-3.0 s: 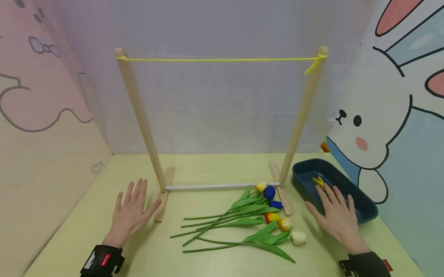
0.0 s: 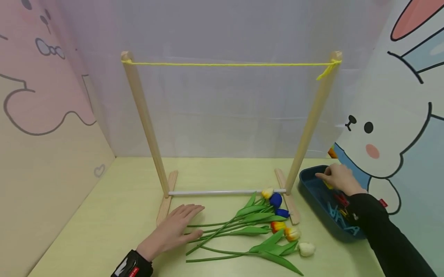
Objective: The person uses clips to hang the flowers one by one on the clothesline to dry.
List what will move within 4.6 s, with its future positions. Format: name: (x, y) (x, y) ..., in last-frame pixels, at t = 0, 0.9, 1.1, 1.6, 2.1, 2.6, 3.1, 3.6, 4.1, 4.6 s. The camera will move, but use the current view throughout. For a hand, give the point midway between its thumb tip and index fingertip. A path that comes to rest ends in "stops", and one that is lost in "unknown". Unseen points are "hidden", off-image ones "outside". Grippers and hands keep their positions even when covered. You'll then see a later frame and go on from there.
pale yellow tulip: (231, 220) (232, 220) (232, 219) (227, 215) (224, 216) (221, 213) (218, 199) (215, 184) (216, 198) (202, 179)
yellow clothespin: (328, 184) (315, 190) (313, 190) (310, 191) (311, 191) (309, 190) stops
left hand: (203, 219) (213, 238) (210, 238) (206, 229) (204, 230) (200, 224) (193, 206) (189, 193) (189, 190) (176, 182)
right hand: (320, 181) (310, 182) (309, 184) (306, 185) (306, 185) (305, 185) stops

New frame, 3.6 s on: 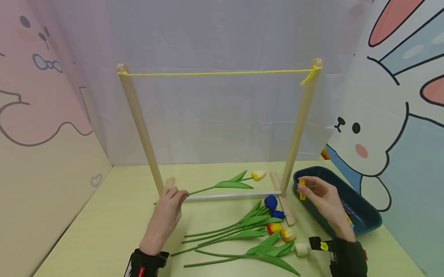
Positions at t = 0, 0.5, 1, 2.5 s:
pale yellow tulip: (211, 188) (213, 201) (198, 183) hidden
left hand: (186, 197) (186, 195) (173, 188) unknown

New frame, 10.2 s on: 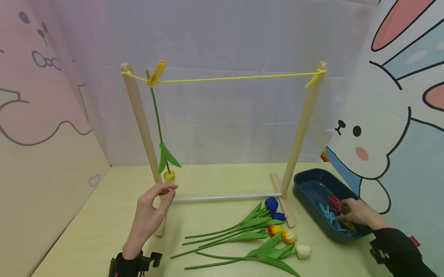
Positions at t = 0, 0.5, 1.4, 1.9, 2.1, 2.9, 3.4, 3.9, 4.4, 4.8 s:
yellow clothespin: (348, 224) (347, 223) (345, 204) (305, 191) (285, 185) (299, 188) (297, 188) stops
left hand: (175, 190) (175, 191) (176, 192) (181, 194) (190, 200) (215, 238) (214, 248) (213, 252) (211, 248) (211, 245)
right hand: (337, 215) (339, 218) (338, 198) (299, 186) (285, 184) (293, 177) (291, 177) (290, 178) (288, 181) (289, 182)

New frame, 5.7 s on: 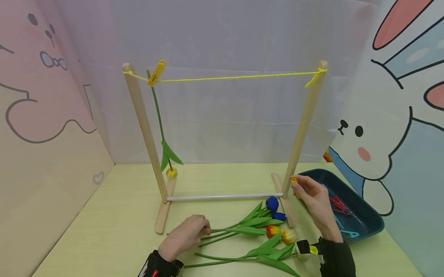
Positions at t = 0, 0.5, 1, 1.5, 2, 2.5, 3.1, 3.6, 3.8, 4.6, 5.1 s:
red-orange tulip: (224, 230) (223, 224) (222, 212) (222, 203) (216, 202) (205, 191) (191, 190) (186, 185) (186, 176) (188, 149) (187, 136)
yellow clothespin: (296, 187) (296, 187) (300, 186) (300, 185) (300, 185) (299, 186) (299, 186) (297, 183) (293, 181) (268, 155) (247, 121)
left hand: (209, 235) (207, 228) (206, 217) (204, 208) (201, 201) (190, 191) (173, 191) (178, 181) (181, 173) (186, 145) (185, 131)
right hand: (290, 182) (291, 181) (295, 179) (296, 179) (296, 179) (295, 180) (295, 179) (296, 177) (295, 175) (270, 145) (251, 108)

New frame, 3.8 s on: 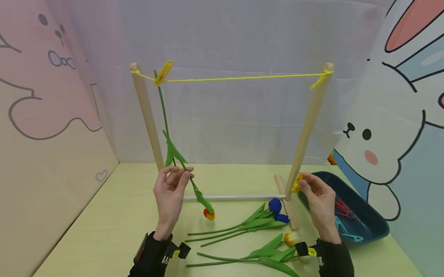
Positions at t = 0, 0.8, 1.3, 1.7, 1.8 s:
red-orange tulip: (189, 176) (192, 150) (191, 137) (189, 129) hidden
yellow clothespin: (297, 183) (272, 157) (251, 123) (226, 89) hidden
left hand: (185, 173) (190, 145) (189, 131) (188, 123) unknown
right hand: (299, 178) (275, 147) (256, 109) (231, 71) unknown

